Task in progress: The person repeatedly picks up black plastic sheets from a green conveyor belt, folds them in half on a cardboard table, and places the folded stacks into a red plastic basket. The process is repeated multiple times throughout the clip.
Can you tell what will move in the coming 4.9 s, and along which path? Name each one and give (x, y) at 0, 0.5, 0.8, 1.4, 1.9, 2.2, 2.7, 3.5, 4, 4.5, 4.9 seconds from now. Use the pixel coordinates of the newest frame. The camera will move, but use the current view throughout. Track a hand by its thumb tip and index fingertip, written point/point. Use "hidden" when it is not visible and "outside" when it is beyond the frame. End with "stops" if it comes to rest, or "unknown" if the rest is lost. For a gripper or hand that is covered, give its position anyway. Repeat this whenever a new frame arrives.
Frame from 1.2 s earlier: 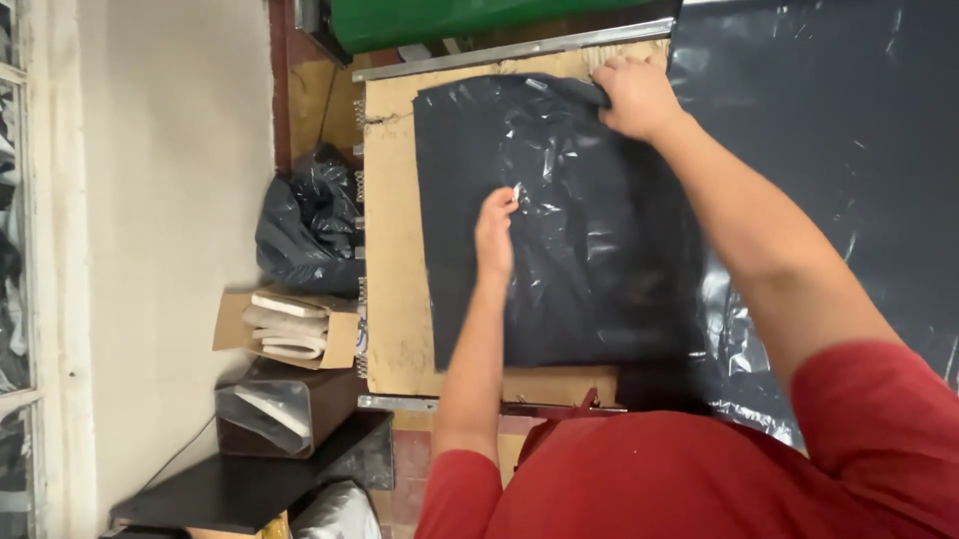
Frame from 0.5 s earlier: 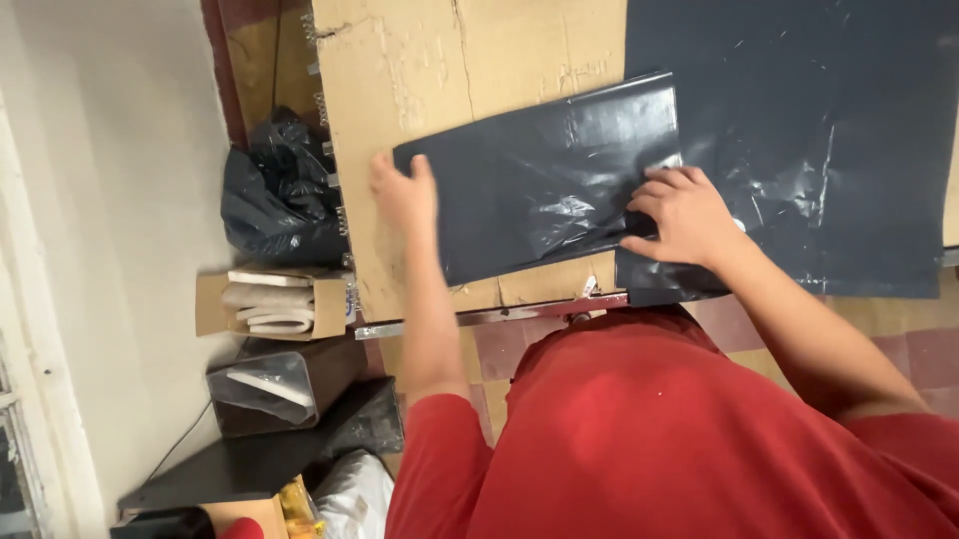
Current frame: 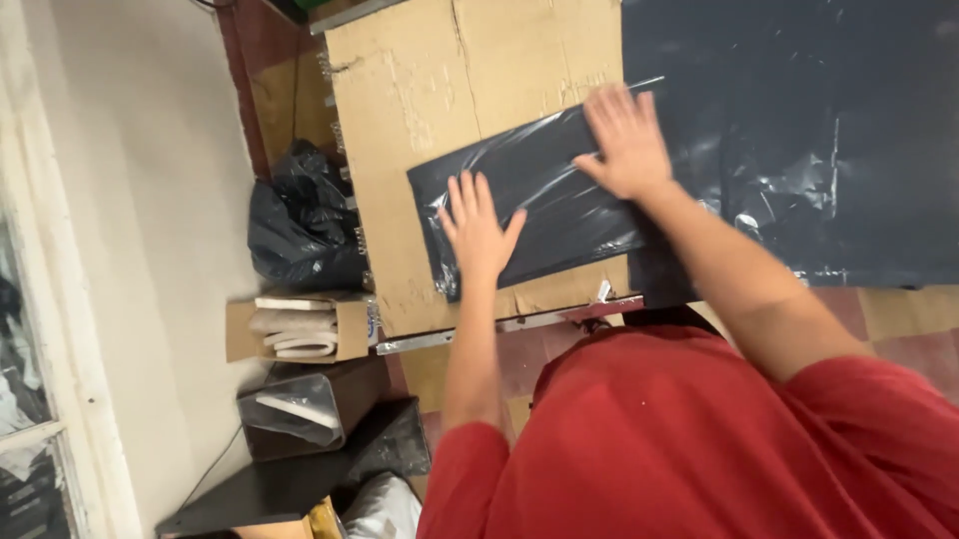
black plastic sheet: (547, 195) (543, 216) (563, 200) (453, 225) stops
black plastic sheet: (802, 127) (802, 127) (802, 127) (782, 125) (779, 137) (790, 95) (879, 162) outside outside (775, 66) (785, 66)
left hand: (524, 217)/(482, 179) (539, 324)/(522, 323) (472, 195)/(499, 216) (436, 223)/(410, 208) (660, 298)/(681, 223) (677, 261)/(692, 196) (722, 324)/(700, 310) outside (788, 22)/outside (631, 51)/(642, 43) (606, 96)/(593, 79)
right hand: (572, 159)/(590, 103) (553, 315)/(531, 286) (622, 233)/(610, 240) (902, 188)/outside (935, 166)/(945, 159) outside outside outside outside outside outside/(928, 44)

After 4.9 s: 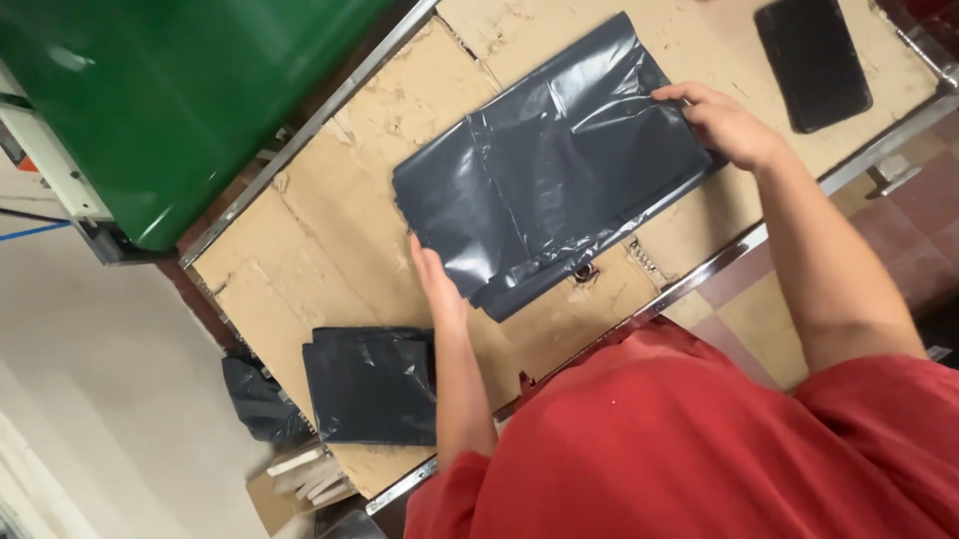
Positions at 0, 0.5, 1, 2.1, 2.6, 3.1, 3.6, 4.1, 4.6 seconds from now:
black plastic sheet: (551, 168) (557, 172) (571, 172) (647, 170) (653, 169) (616, 228) (357, 395) (382, 407) (724, 320)
left hand: (428, 247)/(416, 228) (471, 289)/(472, 273) (527, 311)/(515, 313) (566, 165)/(537, 171) (572, 155)/(545, 144) (495, 314)/(484, 318) (300, 401)/(286, 416) (338, 396)/(304, 385) (671, 375)/(643, 370)
right hand: (691, 112)/(654, 98) (698, 127)/(675, 126) (622, 235)/(606, 209) (705, 201)/(694, 216) (706, 201)/(705, 206) (636, 236)/(620, 213) (406, 399)/(413, 384) (409, 400)/(403, 323) (748, 291)/(745, 285)

